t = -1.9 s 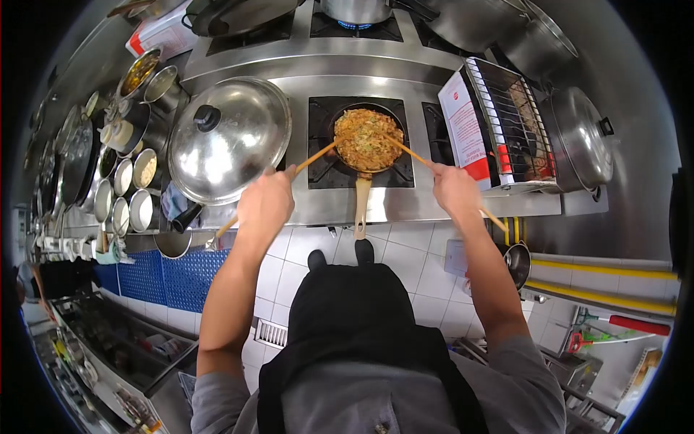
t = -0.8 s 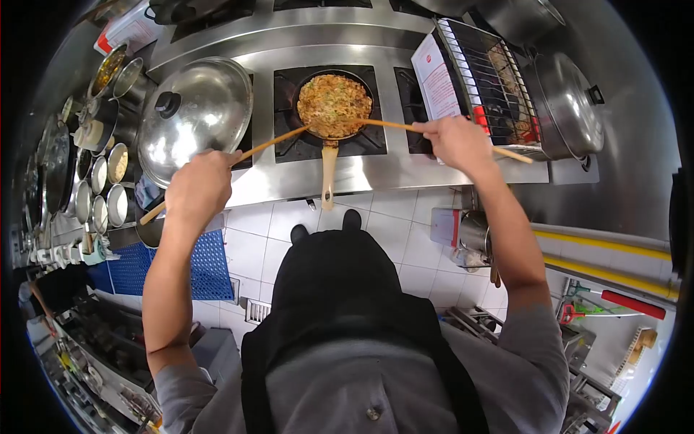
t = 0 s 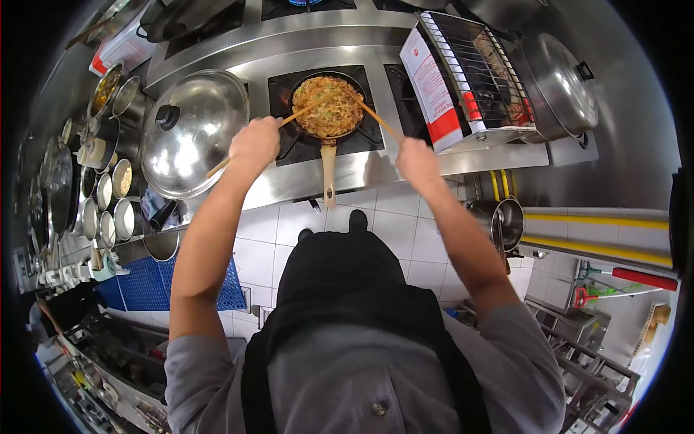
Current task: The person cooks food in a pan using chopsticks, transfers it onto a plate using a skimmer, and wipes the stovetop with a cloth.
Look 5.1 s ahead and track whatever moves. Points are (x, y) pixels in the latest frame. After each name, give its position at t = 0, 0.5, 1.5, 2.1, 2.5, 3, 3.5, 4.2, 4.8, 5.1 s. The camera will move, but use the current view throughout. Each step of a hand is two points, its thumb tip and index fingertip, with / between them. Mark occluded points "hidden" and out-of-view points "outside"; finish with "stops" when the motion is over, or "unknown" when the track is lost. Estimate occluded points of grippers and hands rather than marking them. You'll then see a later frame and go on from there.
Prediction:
long wooden chopstick: (266, 132) (238, 148) (234, 162) (252, 166) (269, 142) (250, 137) (229, 150) (250, 152) (238, 163) (240, 164)
long wooden chopstick: (406, 145) (401, 147) (433, 136) (445, 115) (429, 143) (410, 141) (399, 136) (409, 143) (423, 136) (441, 126)
left hand: (274, 132)/(273, 129) (239, 146)/(244, 139) (240, 159)/(245, 154) (260, 163)/(268, 155) (271, 142)/(280, 130) (256, 134)/(265, 121) (234, 153)/(234, 153) (248, 156)/(258, 143) (237, 167)/(244, 160) (239, 165)/(251, 158)
right hand: (407, 150)/(401, 140) (386, 141)/(376, 122) (421, 142)/(408, 129) (434, 119)/(414, 107) (424, 144)/(412, 128) (404, 143)/(393, 122) (391, 136)/(375, 123) (401, 146)/(386, 132) (424, 146)/(412, 137) (438, 131)/(420, 123)

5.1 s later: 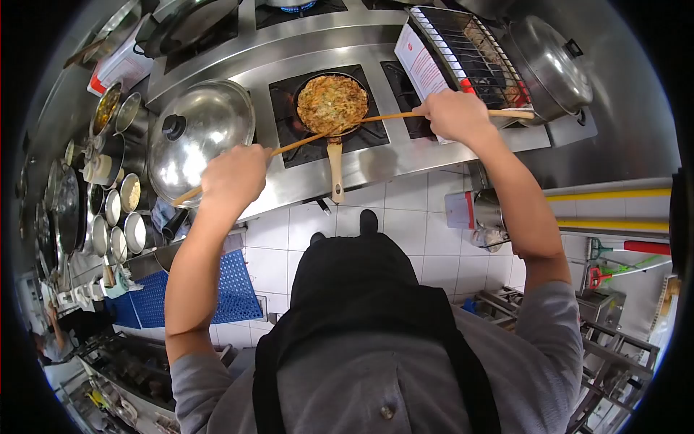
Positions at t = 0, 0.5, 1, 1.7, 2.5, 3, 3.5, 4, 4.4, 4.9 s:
long wooden chopstick: (252, 163) (269, 127) (239, 159) (247, 144) (253, 159) (284, 197) (506, 214) hidden hidden hidden
long wooden chopstick: (442, 112) (426, 117) (414, 137) (422, 124) (443, 132) (393, 190) (537, 233) hidden hidden hidden
steel ladle with wooden handle: hidden hidden hidden hidden hidden hidden (540, 221) (523, 232) (577, 177) outside
left hand: (252, 163)/(262, 157) (278, 123)/(270, 128) (242, 162)/(251, 151) (259, 139)/(258, 139) (272, 153)/(266, 154) (278, 223)/(278, 214) (501, 223)/(495, 221) (510, 221)/(503, 224) (355, 275)/(349, 277) (335, 326)/(336, 331)
right hand: (440, 117)/(422, 112) (417, 123)/(408, 113) (403, 136)/(390, 124) (402, 119)/(394, 108) (425, 130)/(425, 128) (398, 198)/(397, 200) (525, 237)/(529, 236) (504, 255)/(507, 255) (540, 233)/(540, 231) (254, 14)/(258, 15)

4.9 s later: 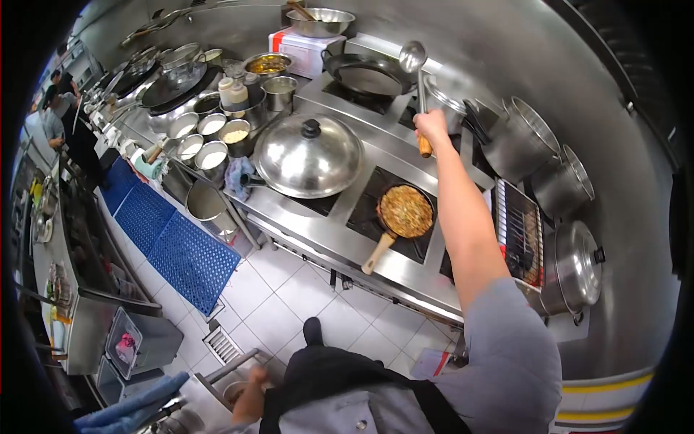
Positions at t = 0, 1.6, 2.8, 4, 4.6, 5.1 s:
steel ladle with wooden handle: (421, 95) (446, 148) (438, 257) hidden (456, 337) (476, 392)
left hand: (269, 368)/(265, 372) (276, 362)/(274, 363) (305, 390)/(307, 391) unknown
right hand: (420, 117)/(420, 119) (458, 158)/(458, 164) (443, 311)/(452, 286) unknown

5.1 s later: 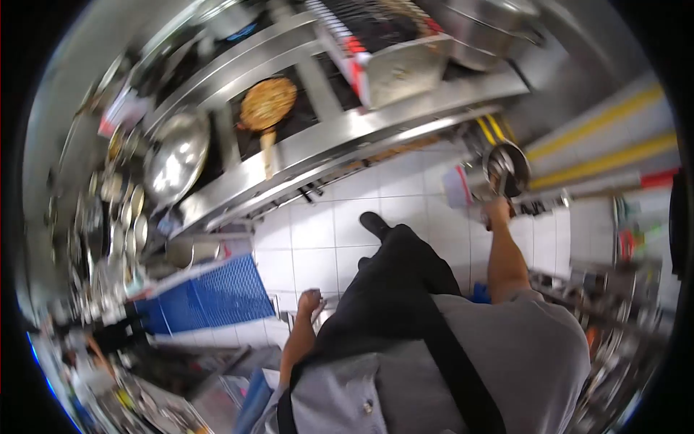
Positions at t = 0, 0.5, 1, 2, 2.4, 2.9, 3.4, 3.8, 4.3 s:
small frying pan with wooden handle: (268, 105) (267, 104) (261, 107) (265, 104) (262, 104) (259, 113) (265, 107) (255, 109) (254, 109)
round golden fried omelette: (268, 103) (266, 102) (259, 106) (265, 103) (262, 102) (258, 112) (264, 107) (253, 107) (253, 108)
small blue wiping cloth: (168, 222) (168, 222) (168, 222) (168, 222) (168, 222) (168, 222) (165, 214) (209, 196) (320, 152)
left hand: (323, 296)/(319, 296) (337, 301)/(340, 300) (340, 303)/(341, 305) (323, 316)/(326, 318) (320, 308)/(325, 307) (305, 299)/(298, 298) (166, 220)/(152, 208) (213, 194)/(202, 191) (322, 162)/(321, 153)
right hand: (487, 202)/(491, 202) (260, 153)/(259, 162) (272, 140)/(277, 148) (264, 155)/(270, 163) (271, 150)/(273, 154) (280, 153)/(286, 155) (275, 153)/(280, 156) (263, 136)/(268, 135) (266, 132)/(275, 133)

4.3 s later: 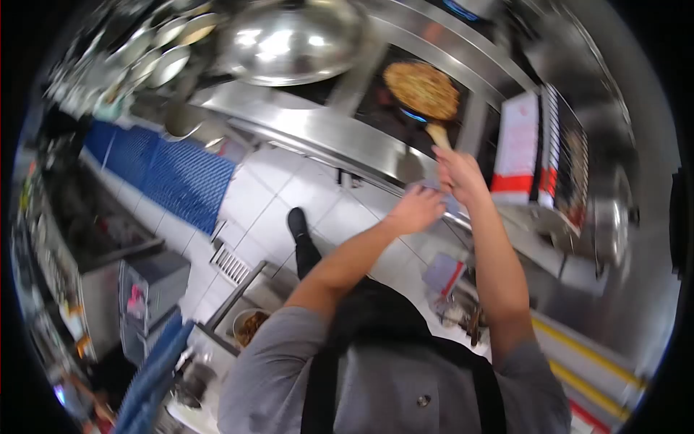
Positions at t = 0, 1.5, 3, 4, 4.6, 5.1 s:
small frying pan with wooden handle: (421, 91) hidden (439, 120) (456, 107) (434, 103) (434, 87)
round golden fried omelette: (421, 89) hidden (439, 119) (453, 94) (434, 102) (442, 80)
small blue wiping cloth: (430, 195) (207, 82) stops
left hand: (430, 212)/(436, 203) outside (122, 395)/(127, 399) (239, 259)/(241, 255) (169, 244)/(173, 246) (230, 249)/(233, 247)
right hand: (436, 149)/(444, 163) (337, 134)/(333, 140) (407, 170)/(409, 173) (444, 157)/(444, 176) (398, 149)/(395, 160) (410, 150)/(407, 165)

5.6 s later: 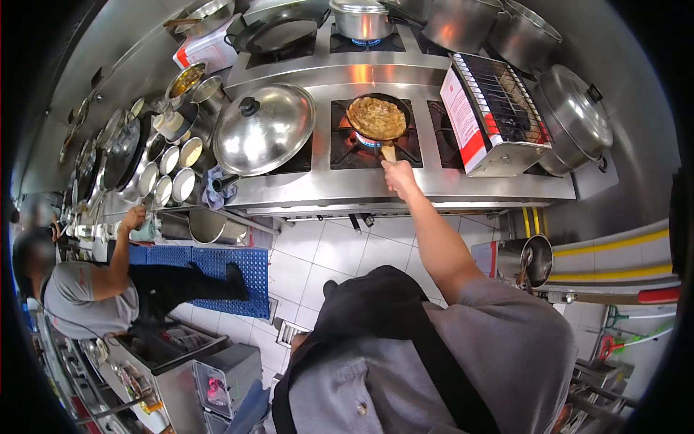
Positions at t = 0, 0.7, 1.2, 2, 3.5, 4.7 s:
small frying pan with wooden handle: (377, 119) (378, 132) (392, 118) (392, 114) (107, 122) (140, 73)
round golden fried omelette: (376, 117) (378, 129) (392, 118) (392, 112) (107, 120) (138, 73)
left hand: (309, 331)/(309, 327) (322, 325)/(323, 326) (322, 332)/(320, 327) (170, 303)/(165, 299) (92, 296)/(85, 293) (152, 307)/(155, 307)
right hand: (381, 165)/(385, 173) (392, 174)/(397, 183) (392, 163)/(397, 171) (402, 137)/(406, 142) (113, 123)/(116, 125) (167, 59)/(169, 69)

